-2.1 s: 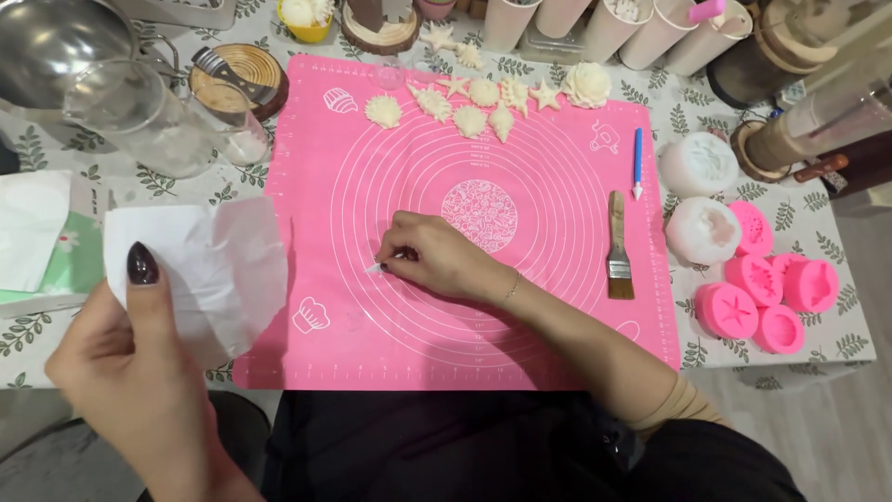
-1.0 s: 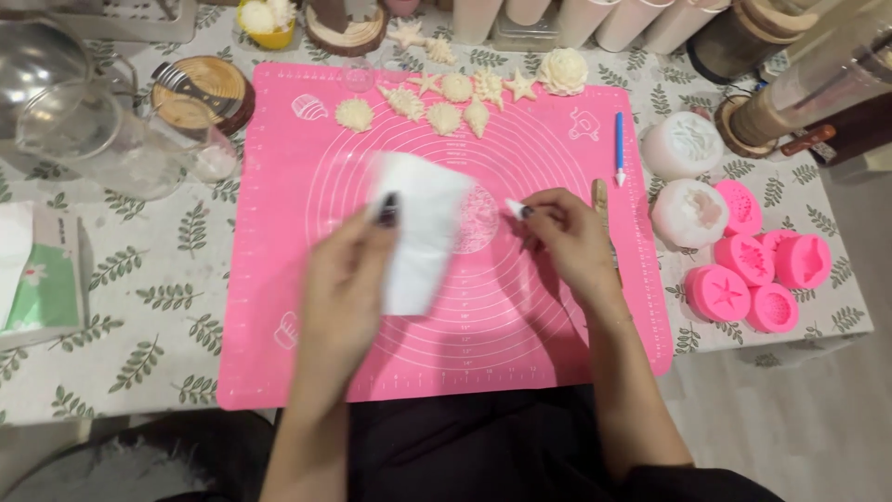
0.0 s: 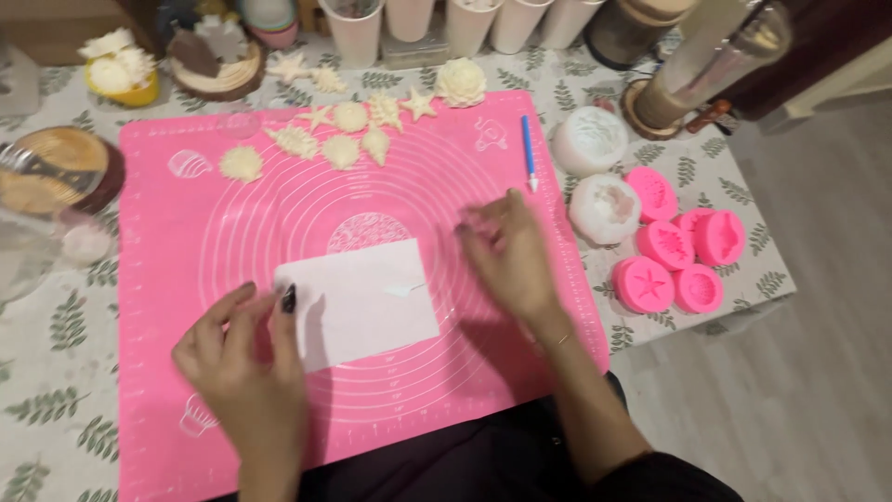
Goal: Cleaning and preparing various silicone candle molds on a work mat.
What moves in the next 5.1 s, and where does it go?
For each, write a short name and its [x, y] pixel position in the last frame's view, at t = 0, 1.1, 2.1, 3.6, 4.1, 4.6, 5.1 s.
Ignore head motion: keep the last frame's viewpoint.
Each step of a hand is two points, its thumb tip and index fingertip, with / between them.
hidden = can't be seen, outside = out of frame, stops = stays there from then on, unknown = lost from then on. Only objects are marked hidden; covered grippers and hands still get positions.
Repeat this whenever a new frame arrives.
white silicone rose mold: [591, 141] [498, 145] [311, 287] [323, 286] [302, 282] [250, 289] [326, 308]
left hand: [291, 313]/[250, 294] [329, 290]/[321, 257] [229, 302]/[283, 278] [272, 307]/[286, 278] [222, 294]/[269, 271] [157, 307]/[250, 263] [297, 312]/[299, 268]
right hand: [470, 229]/[478, 209] [542, 124]/[548, 108] [352, 290]/[345, 267] [359, 285]/[357, 262] [349, 277]/[333, 238] [404, 301]/[398, 282] [417, 276]/[415, 265]

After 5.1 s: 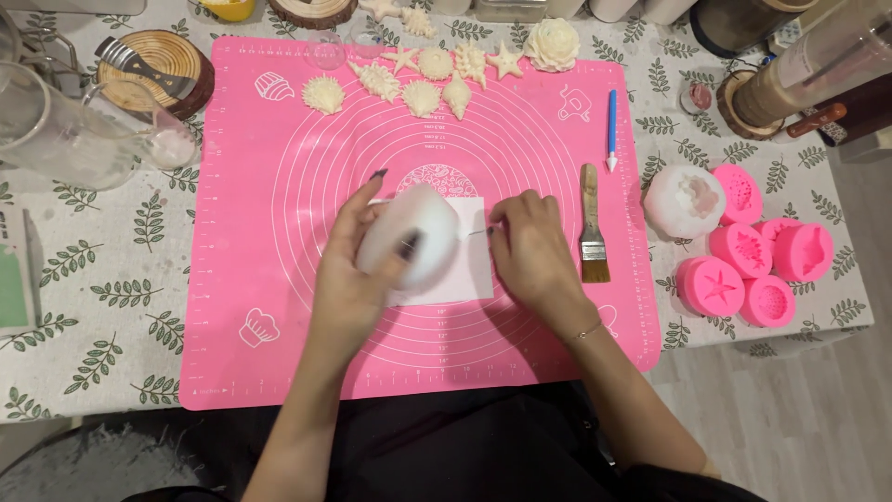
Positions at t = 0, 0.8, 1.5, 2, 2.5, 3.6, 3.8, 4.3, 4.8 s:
small white-handled needle tool: [474, 231] [474, 231] [474, 231] [474, 231] hidden [431, 215] [434, 225] [437, 256] [434, 225]
white silicone rose mold: [410, 240] [424, 248] [425, 251] [422, 244] [420, 246] [426, 257] stops
wooden-handled brush: [591, 224] [581, 189] [478, 257] [556, 189] [558, 217] stops
left hand: [392, 233]/[393, 194] [454, 295]/[376, 191] [455, 294]/[372, 192] [456, 293]/[381, 191] [452, 294]/[372, 189] [454, 304]/[411, 209] stops
right hand: [497, 232]/[498, 221] [585, 220]/[592, 211] [492, 280]/[493, 263] [550, 221]/[554, 183] [480, 239]/[482, 223] [457, 217]/[452, 208] [459, 227]/[453, 220] [458, 255]/[457, 246] [468, 249]/[456, 231]

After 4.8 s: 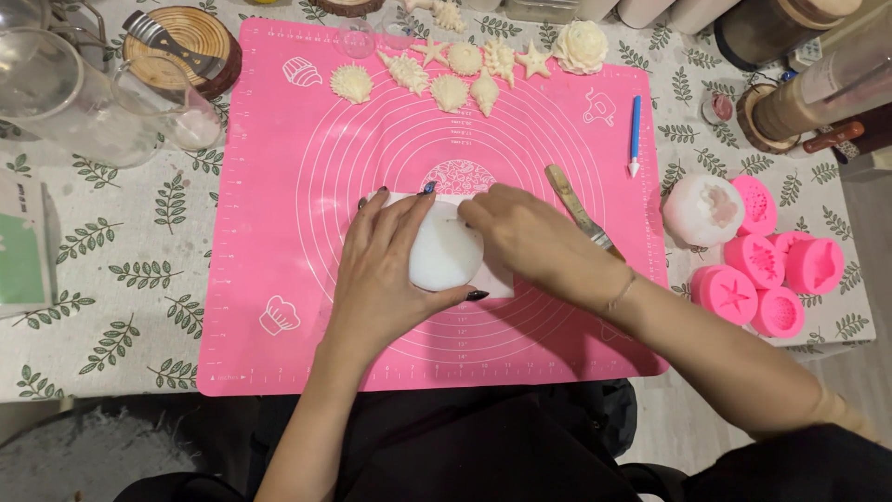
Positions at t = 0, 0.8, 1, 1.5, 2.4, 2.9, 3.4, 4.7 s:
small white-handled needle tool: [456, 219] [470, 228] [474, 230] [469, 272] hidden hidden hidden hidden
left hand: [467, 298]/[430, 197] [462, 291]/[428, 196] [462, 292]/[425, 196] [463, 291]/[423, 193] [452, 289]/[408, 204] [452, 290]/[409, 205] [451, 294]/[409, 207] [447, 296]/[404, 205]
right hand: [487, 245]/[476, 227] [486, 272]/[487, 254] [487, 259]/[491, 246] [477, 279]/[481, 271] [450, 245]/[445, 216] [444, 261]/[436, 233] [442, 264]/[426, 232] [462, 263]/[446, 248]

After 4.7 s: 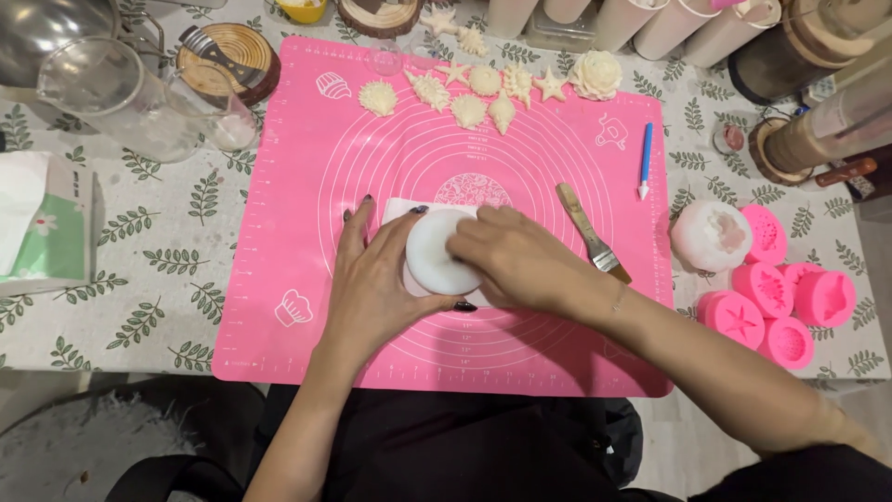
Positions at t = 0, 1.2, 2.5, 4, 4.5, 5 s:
white paper tissue: [401, 212] [401, 212] [401, 212] [517, 263] [525, 260] [536, 265]
small white-handled needle tool: hidden [484, 239] [502, 225] [425, 289] [428, 287] [434, 297]
white silicone rose mold: [443, 252] [464, 251] stops
left hand: [455, 305]/[418, 216] [482, 254]/[457, 199] [361, 250]/[351, 222] [402, 277]/[389, 249] [413, 280]/[393, 240] [407, 281]/[390, 254]
right hand: [471, 272]/[457, 258] [503, 247]/[494, 245] [518, 230]/[515, 222] [430, 297]/[443, 304] [433, 301]/[443, 305] [444, 320]/[448, 310]

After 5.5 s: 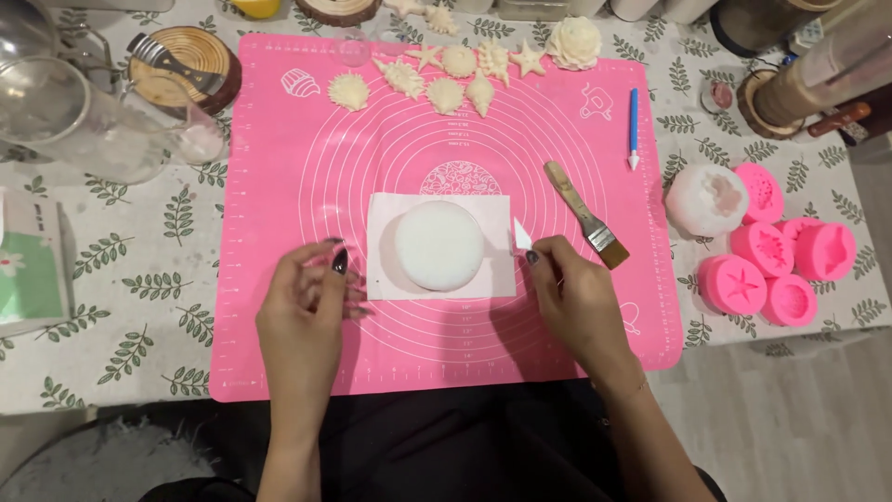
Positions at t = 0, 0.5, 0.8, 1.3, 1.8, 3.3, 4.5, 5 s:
small white-handled needle tool: [521, 237] [515, 239] [527, 221] [534, 217] [510, 207] stops
white silicone rose mold: [439, 245] [439, 245] [439, 245] [448, 248] [362, 221] [401, 214] [418, 212] [416, 209]
wooden-handled brush: [585, 215] [585, 215] [585, 215] [585, 215] [570, 205] [487, 211] [492, 185] [476, 200]
left hand: [341, 273]/[338, 252] [350, 268]/[336, 243] [363, 259]/[340, 212] [470, 291]/[430, 189] [308, 216]/[331, 163] [366, 207]/[385, 181] [347, 199]/[386, 194] [337, 196]/[396, 182]
right hand: [532, 259]/[536, 257] [529, 251]/[533, 251] [534, 242]/[546, 239] [541, 232]/[552, 227] [570, 211]/[581, 201] [434, 221]/[436, 188] [460, 187]/[452, 191] [455, 192]/[429, 193]

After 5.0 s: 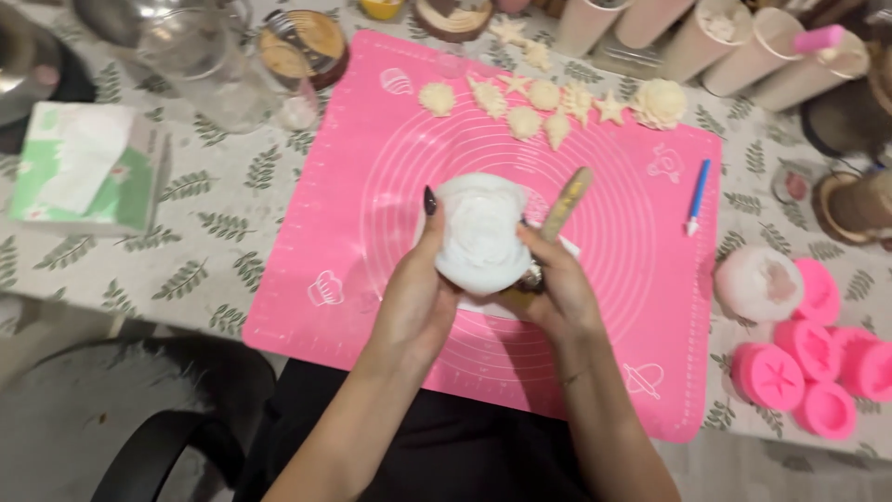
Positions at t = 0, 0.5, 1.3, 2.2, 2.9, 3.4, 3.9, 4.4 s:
white silicone rose mold: [482, 233] [480, 258] [467, 258] [489, 259] [495, 254] [489, 260] [484, 264] [477, 260]
wooden-handled brush: [546, 237] [543, 244] [543, 244] [571, 236] [553, 288] [533, 279] [533, 271] [570, 236]
left hand: [429, 205]/[478, 204] [436, 213]/[488, 212] [458, 224]/[455, 227] [523, 302]/[464, 199] [526, 301]/[472, 204] [517, 306]/[475, 209] [516, 307]/[470, 209] [511, 302]/[462, 212]
right hand: [526, 225]/[498, 221] [516, 248]/[493, 249] [497, 253]/[506, 224] [575, 256]/[570, 180] [596, 279]/[587, 254] [566, 291]/[556, 275] [559, 288]/[553, 278] [582, 255]/[583, 243]

